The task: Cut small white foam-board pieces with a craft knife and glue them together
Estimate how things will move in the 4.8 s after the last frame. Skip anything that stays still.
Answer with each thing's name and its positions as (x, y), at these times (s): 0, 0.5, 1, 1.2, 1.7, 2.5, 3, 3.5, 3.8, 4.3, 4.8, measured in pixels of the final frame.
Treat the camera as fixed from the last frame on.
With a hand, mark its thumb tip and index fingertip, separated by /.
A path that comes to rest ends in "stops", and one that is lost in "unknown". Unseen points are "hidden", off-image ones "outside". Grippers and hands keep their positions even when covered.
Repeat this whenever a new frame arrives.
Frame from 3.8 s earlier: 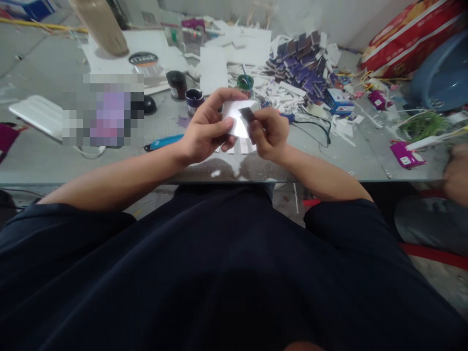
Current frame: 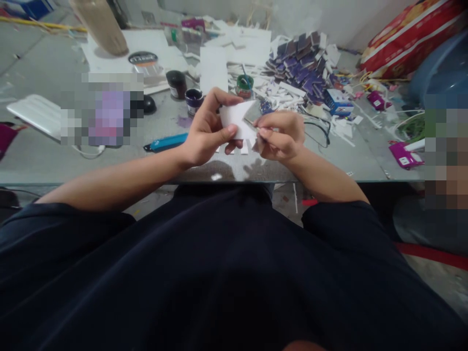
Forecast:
notched white foam-board piece: (237, 119) (239, 126) (241, 128) (241, 127) (240, 127) (240, 126) (240, 127) (242, 129) (239, 122) stops
small dark sandpaper piece: (253, 125) (252, 128) (254, 131) (255, 132) (253, 132) (252, 128) (251, 132) (253, 126) (254, 122) (255, 111) (254, 112)
left hand: (237, 128)/(234, 107) (238, 137)/(237, 110) (239, 135)/(238, 111) (239, 130)/(239, 109) (237, 138)/(240, 114) (237, 135)/(240, 112) (240, 139)/(240, 113) (235, 137)/(240, 113) (237, 134)/(238, 109) (241, 132)/(239, 106) (241, 132)/(240, 108)

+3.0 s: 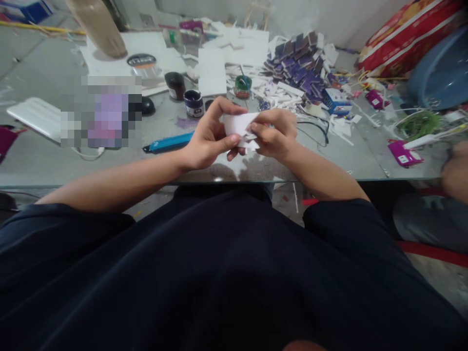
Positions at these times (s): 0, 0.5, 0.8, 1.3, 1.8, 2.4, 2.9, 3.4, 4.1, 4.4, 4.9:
small dark sandpaper piece: (250, 132) (252, 126) (253, 122) (253, 111) (252, 112) (249, 117) (251, 120) (253, 117) (252, 117) (250, 118) (246, 119)
left hand: (239, 139)/(238, 114) (234, 137)/(239, 113) (235, 134)/(237, 109) (239, 132)/(237, 107) (239, 132)/(238, 108) (238, 131)/(237, 108) (235, 131)/(236, 110) (241, 134)/(241, 112) (241, 132)/(238, 114) (240, 133)/(240, 113) (238, 127)/(236, 107)

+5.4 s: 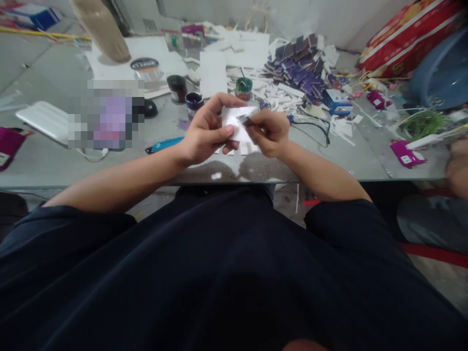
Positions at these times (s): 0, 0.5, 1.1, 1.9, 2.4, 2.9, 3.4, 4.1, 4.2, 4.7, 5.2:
notched white foam-board piece: (235, 123) (239, 128) (238, 120) (227, 106) (229, 113) (232, 120) (234, 135) (241, 137) (241, 137) (247, 130) (263, 100)
small dark sandpaper piece: (246, 121) (250, 124) (267, 124) (262, 99) (264, 103) hidden hidden hidden hidden hidden hidden
left hand: (239, 128)/(231, 108) (242, 132)/(235, 114) (241, 128)/(233, 110) (235, 111)/(224, 96) (236, 115)/(226, 103) (238, 125)/(229, 111) (239, 135)/(234, 125) (244, 141)/(245, 127) (245, 143)/(247, 127) (244, 141)/(239, 112) (248, 157)/(251, 135)
right hand: (244, 130)/(244, 133) (248, 127)/(244, 138) (258, 123)/(258, 134) (252, 90)/(263, 113) (255, 106)/(267, 111) (280, 111)/(272, 101) (285, 109)/(295, 81) (245, 104)/(256, 88) (247, 96)/(256, 81) (240, 139)/(251, 134) (249, 103)/(273, 105)

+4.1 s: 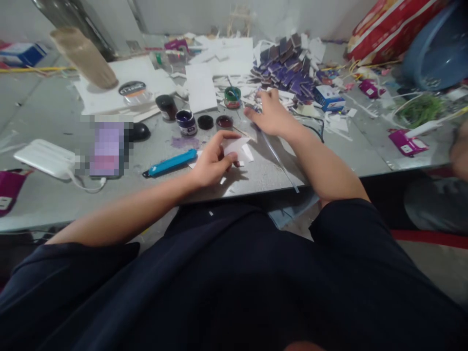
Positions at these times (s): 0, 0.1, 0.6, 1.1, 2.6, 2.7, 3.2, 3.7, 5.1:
notched white foam-board piece: (235, 149) (235, 149) (240, 142) (253, 109) (250, 118) (250, 118) (249, 120) stops
left hand: (239, 154)/(238, 138) (240, 155)/(240, 138) (240, 152)/(231, 124) (245, 165)/(246, 143) (248, 158)/(250, 158) (248, 158)/(250, 157) (248, 157)/(250, 154) (248, 157)/(250, 160) (251, 162)/(249, 160)
right hand: (236, 114)/(246, 95) (237, 106)/(244, 88) (234, 154)/(245, 145) (239, 114)/(264, 113) (248, 121)/(260, 119) (248, 122)/(261, 119) (241, 125)/(259, 121) (248, 123)/(259, 121) (237, 128)/(256, 124)

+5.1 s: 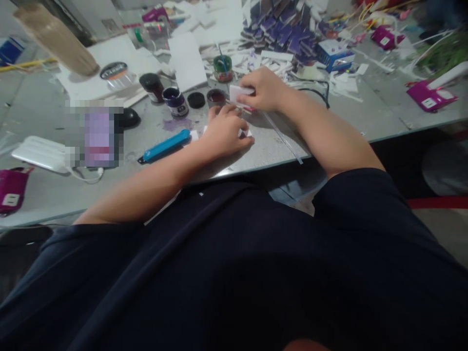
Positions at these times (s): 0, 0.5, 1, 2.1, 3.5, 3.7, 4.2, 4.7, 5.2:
left hand: (249, 140)/(247, 138) (247, 139)/(246, 138) (246, 140)/(247, 137) (246, 133)/(246, 131) (244, 133)/(246, 120) (236, 123)/(240, 123) (233, 116)/(234, 121) (232, 125)/(240, 121) (247, 139)/(246, 131)
right hand: (231, 104)/(251, 96) (230, 107)/(249, 100) (232, 109)/(250, 99) (240, 102)/(250, 97) (240, 100)/(251, 95) (241, 99)/(252, 95) (240, 99)/(251, 95) (231, 102)/(250, 97) (228, 105)/(251, 96)

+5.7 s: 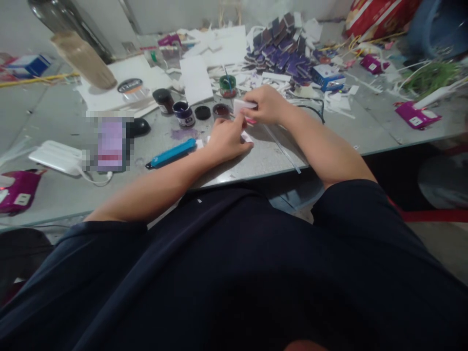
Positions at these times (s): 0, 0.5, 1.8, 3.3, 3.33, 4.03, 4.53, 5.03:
notched white foam-board piece: (244, 107) (244, 105) (241, 114) (234, 135) (234, 137) (233, 138) (235, 137) (228, 124)
blue utility knife: (171, 153) (185, 145) hidden hidden hidden (126, 168) stops
small white foam-board strip: (247, 138) (247, 138) (214, 140) (215, 143) (215, 143) (215, 144) stops
small white foam-board strip: (237, 144) (237, 144) (205, 146) hidden hidden hidden hidden hidden
left hand: (248, 144)/(248, 126) (200, 161)/(203, 135) (204, 156)/(198, 130) (214, 155)/(215, 137) (214, 155)/(215, 137) (214, 156)/(215, 138) (218, 159)/(218, 142) (217, 159)/(217, 140)
right hand: (235, 114)/(253, 109) (240, 111)/(252, 107) (238, 117)/(241, 118) (229, 146)/(224, 142) (228, 148)/(223, 143) (240, 105)/(255, 117) (229, 142)/(231, 129) (219, 128)/(231, 124)

